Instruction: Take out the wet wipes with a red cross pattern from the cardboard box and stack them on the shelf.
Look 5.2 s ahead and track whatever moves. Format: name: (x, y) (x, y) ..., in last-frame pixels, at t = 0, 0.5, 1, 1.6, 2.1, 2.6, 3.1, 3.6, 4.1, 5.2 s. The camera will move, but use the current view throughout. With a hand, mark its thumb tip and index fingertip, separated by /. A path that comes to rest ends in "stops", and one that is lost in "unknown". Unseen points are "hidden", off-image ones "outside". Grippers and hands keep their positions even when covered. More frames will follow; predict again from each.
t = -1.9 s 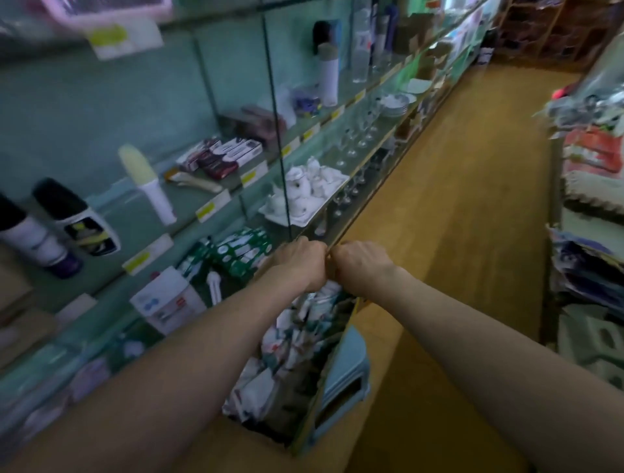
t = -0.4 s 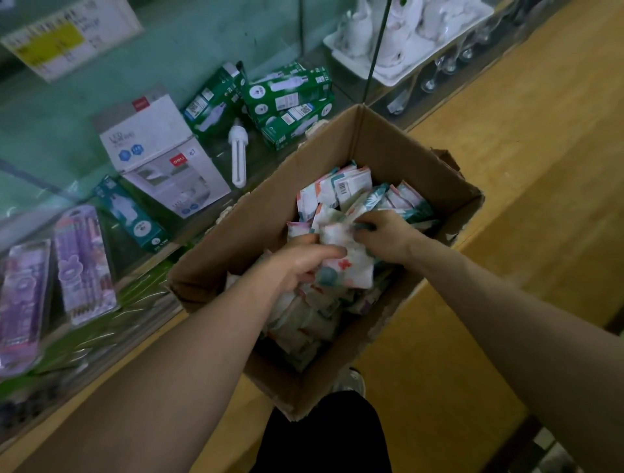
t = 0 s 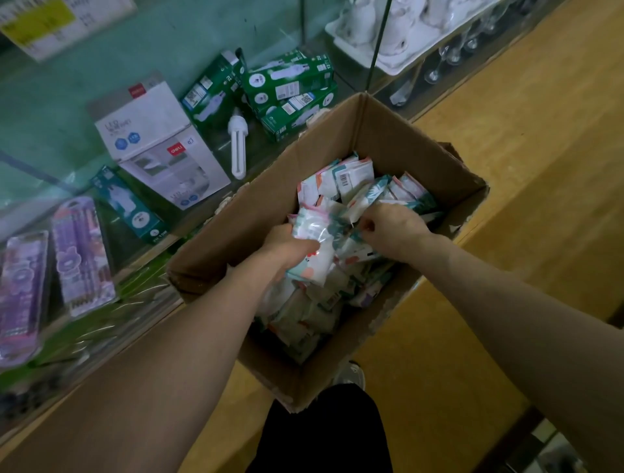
white and teal red-cross wet wipes pack: (312, 244) (304, 246) (346, 199) hidden hidden hidden hidden hidden hidden hidden
white and teal red-cross wet wipes pack: (355, 248) (347, 254) (406, 221) hidden hidden hidden hidden hidden hidden hidden
left hand: (320, 246)/(313, 242) (307, 244)/(300, 240) (352, 198)/(333, 189) outside unknown
right hand: (359, 225)/(362, 228) (369, 242)/(371, 237) (427, 203)/(428, 206) unknown

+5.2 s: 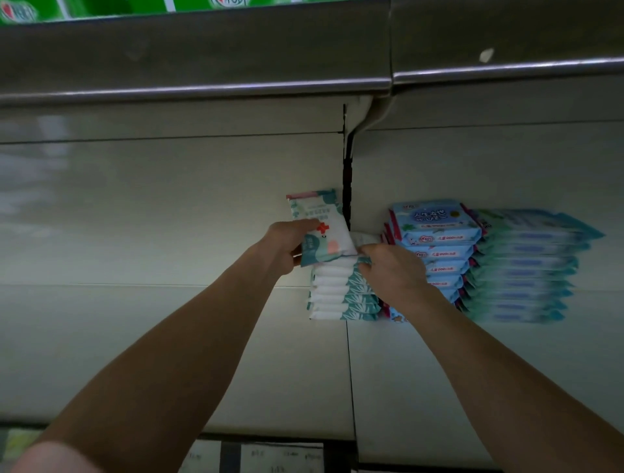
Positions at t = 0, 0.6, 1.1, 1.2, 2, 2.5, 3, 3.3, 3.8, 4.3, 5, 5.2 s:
white and teal red-cross wet wipes pack: (322, 228) (338, 236) (349, 233) (349, 234) (350, 236) (347, 236) (347, 235) (347, 238) (336, 241) (336, 241) hidden hidden
left hand: (322, 227)/(318, 230) (325, 231)/(326, 243) (323, 235)/(327, 224) (323, 233)/(325, 224) (334, 256)/(348, 225) (329, 258)/(341, 228) (331, 247)/(335, 244) (332, 250)/(339, 234) (289, 272)/(288, 242) (36, 403)/(41, 363) unknown
right hand: (366, 254)/(365, 253) (361, 221)/(361, 205) (381, 231)/(382, 240) (386, 234)/(388, 247) (375, 249)/(355, 228) (372, 247)/(358, 234) (377, 241)/(359, 230) (372, 250)/(361, 235) (322, 266)/(315, 259) (78, 382)/(80, 388) unknown

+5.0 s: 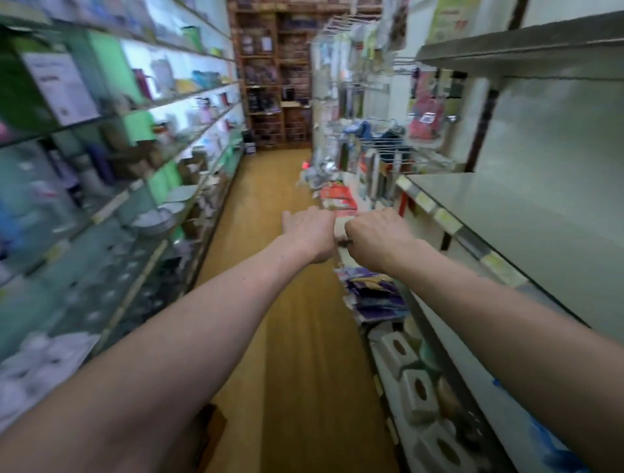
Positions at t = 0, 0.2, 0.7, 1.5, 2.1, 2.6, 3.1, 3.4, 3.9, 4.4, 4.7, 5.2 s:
left hand: (326, 237)/(330, 221) (274, 274)/(274, 253) outside/(5, 450) outside outside outside outside outside outside outside outside outside
right hand: (351, 232)/(351, 234) (296, 267)/(304, 275) outside/(11, 463) outside outside outside outside outside outside outside outside outside

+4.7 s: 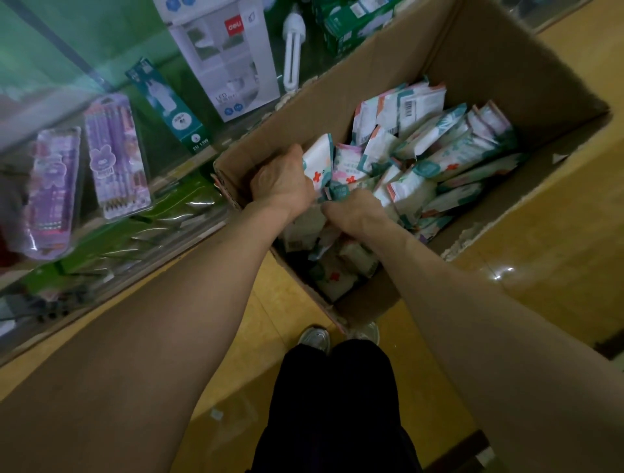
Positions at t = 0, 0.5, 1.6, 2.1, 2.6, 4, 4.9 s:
white and teal red-cross wet wipes pack: (318, 164) (311, 169) (308, 158) outside hidden hidden hidden
white and teal red-cross wet wipes pack: (310, 226) (325, 205) (362, 177) outside hidden hidden hidden
left hand: (310, 176)/(299, 156) (304, 183)/(290, 165) (302, 168)/(287, 149) outside unknown
right hand: (322, 203)/(336, 208) (321, 216)/(334, 191) (364, 188)/(377, 172) unknown

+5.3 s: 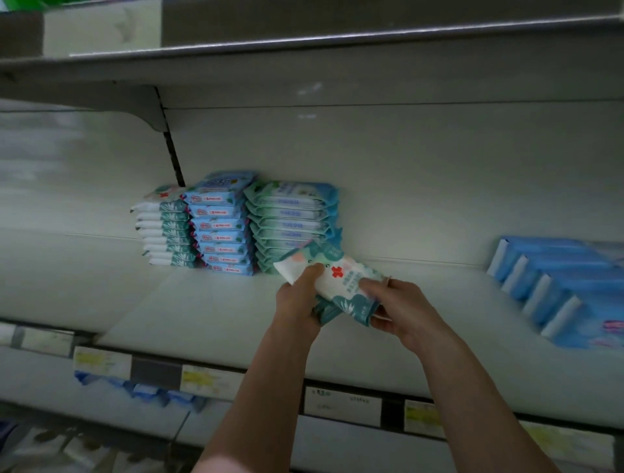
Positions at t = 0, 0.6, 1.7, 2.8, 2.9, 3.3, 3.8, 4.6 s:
white and teal red-cross wet wipes pack: (312, 273) (328, 282) (388, 255) (382, 257) (380, 256) (377, 257) (370, 259) (352, 293)
white and teal red-cross wet wipes pack: (346, 284) (373, 271) hidden (367, 276) stops
left hand: (327, 273)/(325, 275) (319, 289)/(315, 288) (358, 263)/(362, 276) (340, 267)/(346, 253) (338, 267)/(343, 254) (335, 263)/(340, 256) (335, 272)/(340, 258) (54, 419)/(58, 405)
right hand: (360, 283)/(357, 284) (393, 269)/(392, 271) (406, 258)/(400, 250) (377, 263)/(378, 252) (372, 275)/(368, 260) (370, 266)/(369, 259) (366, 259)/(361, 255) (115, 390)/(121, 397)

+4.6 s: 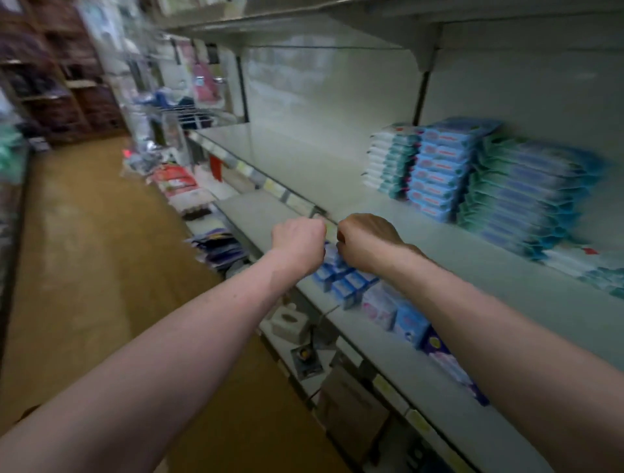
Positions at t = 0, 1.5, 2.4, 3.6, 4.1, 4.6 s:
left hand: (313, 239)/(314, 234) outside outside outside outside outside
right hand: (347, 240)/(349, 246) outside outside outside outside outside

